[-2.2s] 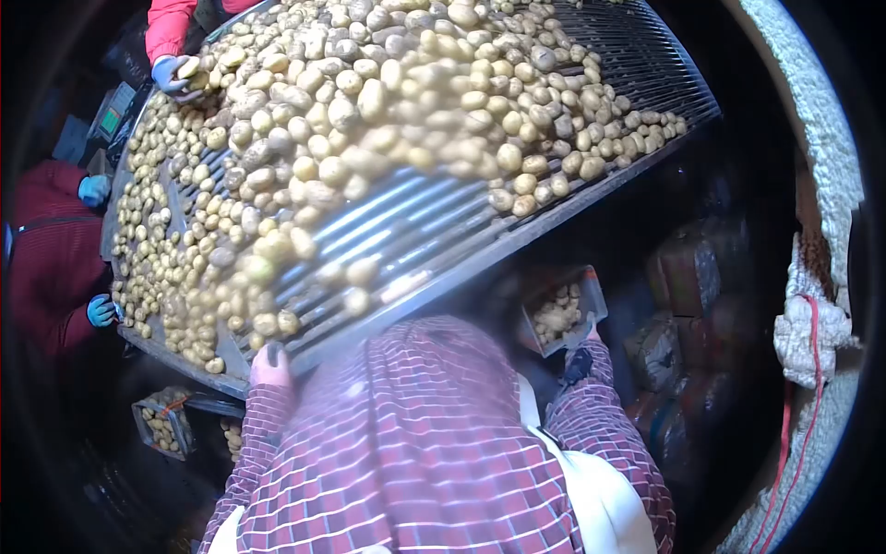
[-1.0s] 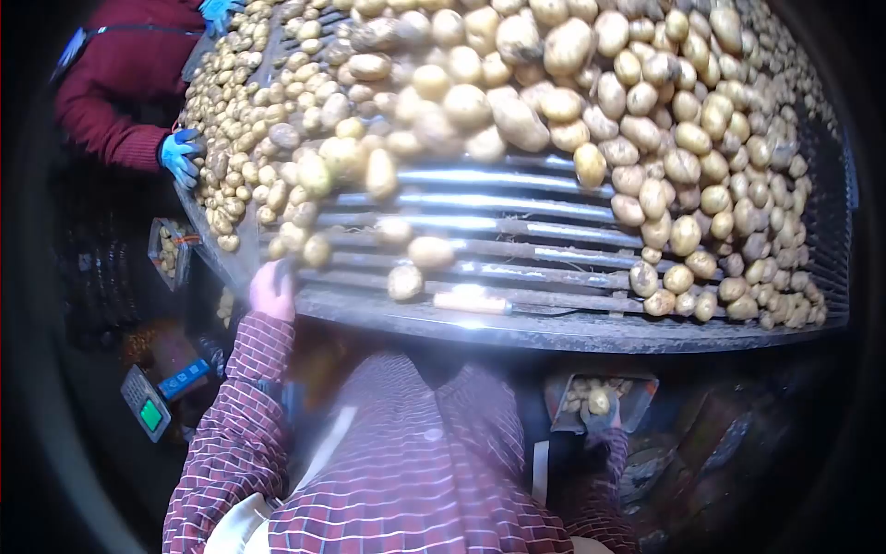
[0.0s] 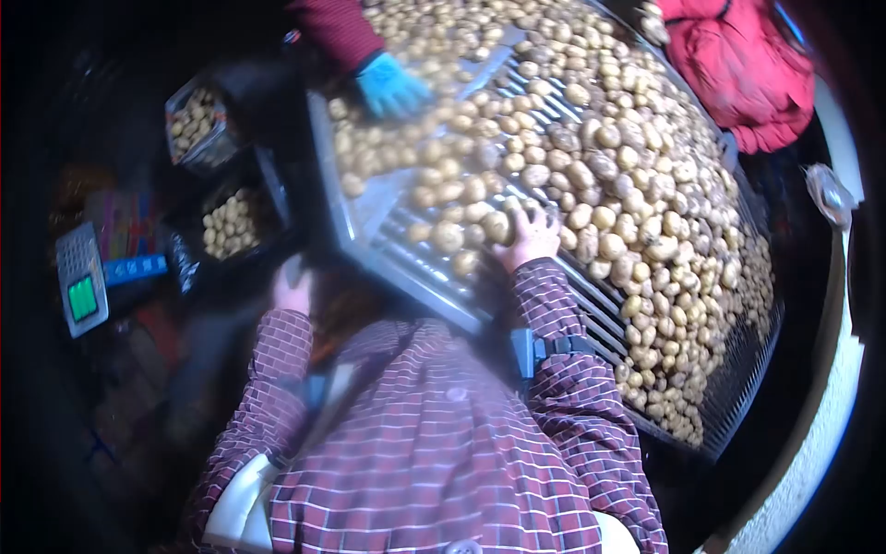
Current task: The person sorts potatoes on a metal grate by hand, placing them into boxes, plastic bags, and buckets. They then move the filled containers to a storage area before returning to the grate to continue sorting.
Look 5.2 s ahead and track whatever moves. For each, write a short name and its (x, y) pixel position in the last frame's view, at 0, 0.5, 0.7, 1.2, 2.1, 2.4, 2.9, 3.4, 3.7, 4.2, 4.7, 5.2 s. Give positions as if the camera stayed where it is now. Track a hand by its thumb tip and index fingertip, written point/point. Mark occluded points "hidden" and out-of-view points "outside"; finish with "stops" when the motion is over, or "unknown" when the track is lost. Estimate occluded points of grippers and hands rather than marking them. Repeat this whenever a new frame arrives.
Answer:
pair of round yellow potatoes: hidden (644, 361) (604, 455) hidden hidden hidden hidden hidden hidden hidden hidden hidden
oblong tan potato: hidden hidden hidden hidden hidden hidden hidden hidden hidden (584, 254) (556, 250) (441, 286)
pair of large pale potatoes: hidden hidden hidden hidden hidden hidden hidden hidden hidden (618, 335) (610, 288) (462, 309)
left hand: (304, 276)/(297, 257) (436, 232)/(444, 213) (433, 210)/(437, 199) (430, 209)/(434, 195) (615, 194)/(630, 179) (651, 213)/(667, 193) (559, 281)/(579, 268) (516, 269)/(532, 257) (546, 285)/(564, 263) (593, 223)/(599, 253) (567, 236)/(580, 254) (471, 265)/(482, 250)
right hand: (495, 243)/(513, 201) (653, 369)/(644, 351) (616, 464)/(611, 453) (578, 452)/(572, 449) (618, 291)/(623, 280) (659, 241)/(681, 237) (613, 315)/(632, 292) (617, 341)/(623, 330) (575, 317)/(588, 294) (635, 326)/(621, 301) (630, 281)/(624, 259) (464, 316)/(454, 282)

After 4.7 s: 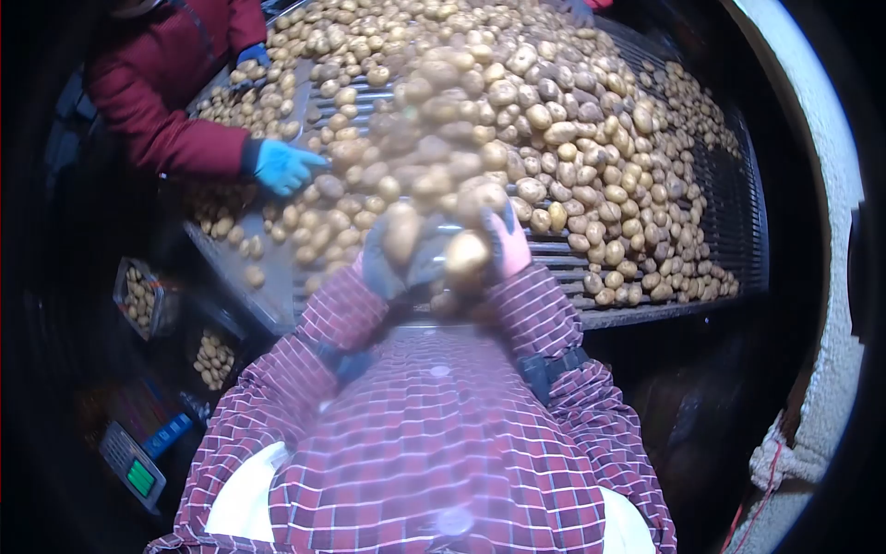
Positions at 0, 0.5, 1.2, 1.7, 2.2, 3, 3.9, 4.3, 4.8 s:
oblong tan potato: (401, 233) (344, 320) (299, 395) hidden hidden hidden hidden hidden hidden
pair of large pale potatoes: (473, 230) (366, 329) (285, 406) hidden hidden hidden hidden hidden hidden
handful of oval yellow potatoes: hidden hidden hidden hidden hidden hidden (372, 174) (370, 272) (372, 272)
left hand: (395, 217)/(435, 217) (333, 296)/(346, 275) (289, 384)/(286, 385) (213, 338)/(207, 331) (409, 140)/(387, 109) (366, 124)/(364, 116) (363, 167)/(391, 157) (390, 272)/(383, 246) (388, 249)/(395, 235)
right hand: (483, 212)/(477, 193) (340, 342)/(306, 324) (374, 301)/(352, 271) (499, 218)/(512, 195) (445, 257)/(453, 230) (422, 109)/(429, 107) (451, 222)/(460, 203) (509, 196)/(526, 172) (540, 173)/(504, 158)

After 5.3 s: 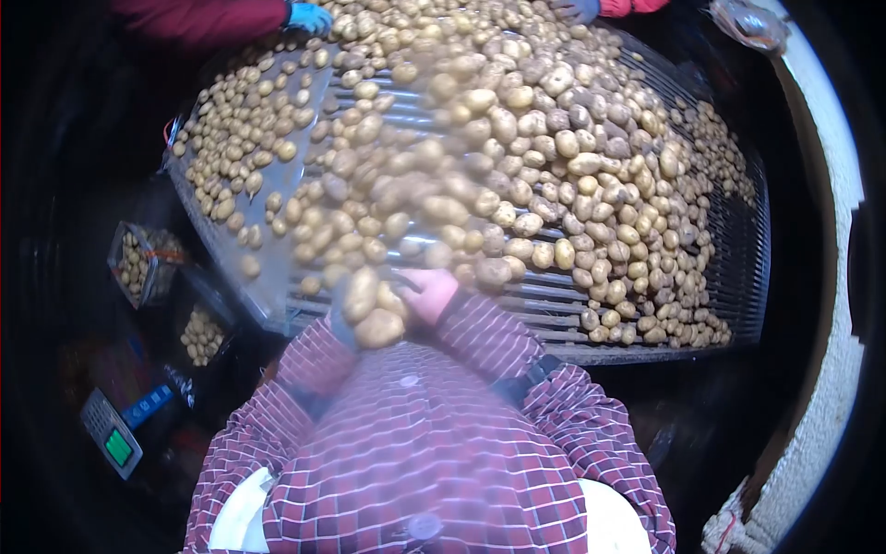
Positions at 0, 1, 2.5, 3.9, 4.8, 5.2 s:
handful of round yellow potatoes: hidden hidden (382, 216) (356, 206) (370, 227) (369, 223)
left hand: (388, 305)/(390, 287) (219, 327)/(213, 319) (372, 194)/(397, 188) (388, 215)/(395, 193) (361, 200)/(397, 218) (349, 202)/(407, 212)
right hand: (403, 285)/(398, 275) (539, 252)/(535, 246) (464, 131)/(474, 116) (437, 158)/(438, 130) (492, 176)/(500, 148) (518, 229)/(523, 208)

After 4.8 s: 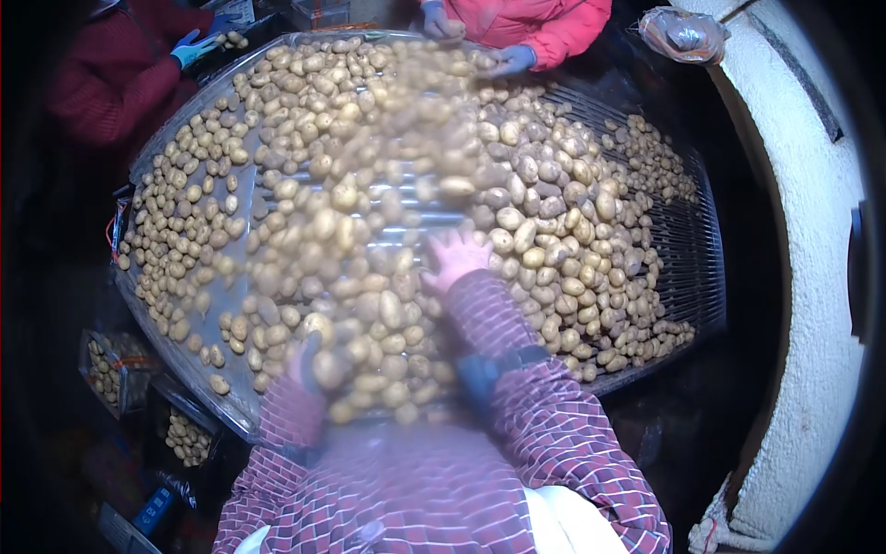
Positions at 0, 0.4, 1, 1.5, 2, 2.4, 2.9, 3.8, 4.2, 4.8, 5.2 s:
handful of round yellow potatoes: (324, 349) (323, 356) (310, 350) (304, 369) (327, 407) (296, 430) (269, 446) hidden hidden hidden hidden
left hand: (309, 327)/(346, 332) (299, 339)/(355, 337) (284, 329)/(330, 322) (275, 347)/(325, 332) (305, 368)/(347, 366) (277, 413)/(293, 396) (259, 453)/(270, 427) (221, 457)/(206, 454) (339, 381)/(329, 335) (386, 254)/(380, 219) (349, 391)/(347, 368)
right hand: (429, 274)/(433, 240) (463, 325)/(465, 300) (361, 337)/(353, 288) (431, 236)/(449, 212) (380, 259)/(381, 243) (404, 204)/(421, 180) (468, 268)/(423, 273) (401, 315)/(400, 290) (396, 374)/(375, 354) (478, 278)/(490, 247) (468, 370)/(471, 351)

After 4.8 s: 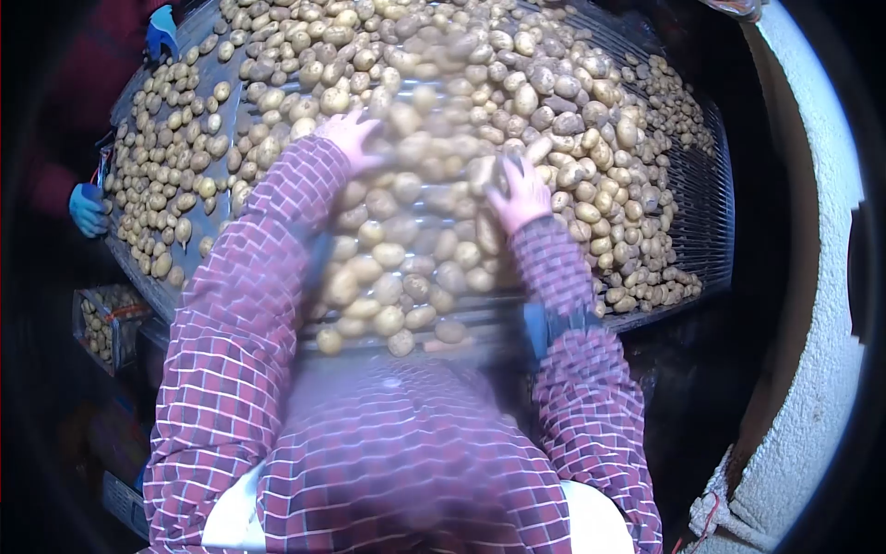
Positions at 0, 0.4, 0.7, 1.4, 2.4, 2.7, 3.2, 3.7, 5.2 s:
handful of brown potatoes: hidden hidden hidden (383, 309) (322, 240) (379, 281) (387, 275) (394, 270) hidden
left hand: (382, 161)/(377, 124) (337, 317)/(334, 290) (303, 339)/(292, 299) (250, 249)/(229, 219) (249, 258)/(229, 235) (315, 216)/(304, 193) (225, 267)/(219, 245) (298, 290)/(289, 267) (449, 343)/(467, 327)
right hand: (487, 190)/(501, 157) (470, 295)/(474, 273) (418, 249)/(428, 229) (386, 288)/(375, 280) (308, 237)/(312, 223) (384, 276)/(371, 260) (341, 159)/(341, 150) (409, 248)/(387, 249) (413, 292)/(396, 292)

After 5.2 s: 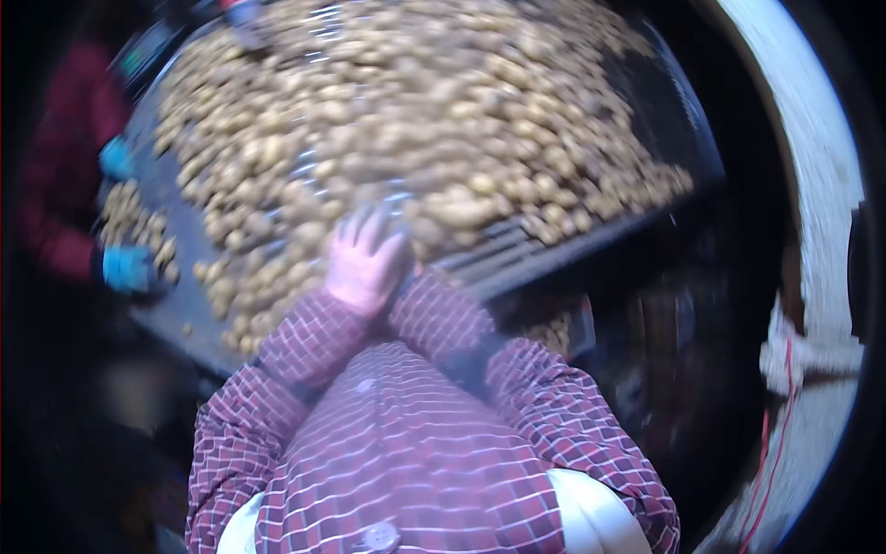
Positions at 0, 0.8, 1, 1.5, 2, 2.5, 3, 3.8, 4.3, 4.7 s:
oval brown potato: hidden hidden (432, 278) (459, 265) (487, 251) hidden hidden hidden hidden hidden
left hand: (399, 258)/(403, 231) (306, 225)/(308, 206) (230, 290)/(232, 280) (240, 327)/(239, 308) (306, 303)/(311, 278) (398, 238)/(390, 218) (374, 250)/(362, 229) (421, 167)/(431, 132) (323, 170)/(324, 155) (285, 231)/(280, 204)
right hand: (361, 230)/(345, 234) (595, 307)/(589, 303) (570, 232)/(559, 223) (309, 293)/(303, 276) (485, 243)/(470, 243) (594, 308)/(584, 305) (413, 182)/(416, 165) (593, 306)/(581, 300) (524, 204)/(528, 192) (366, 173)/(361, 160)

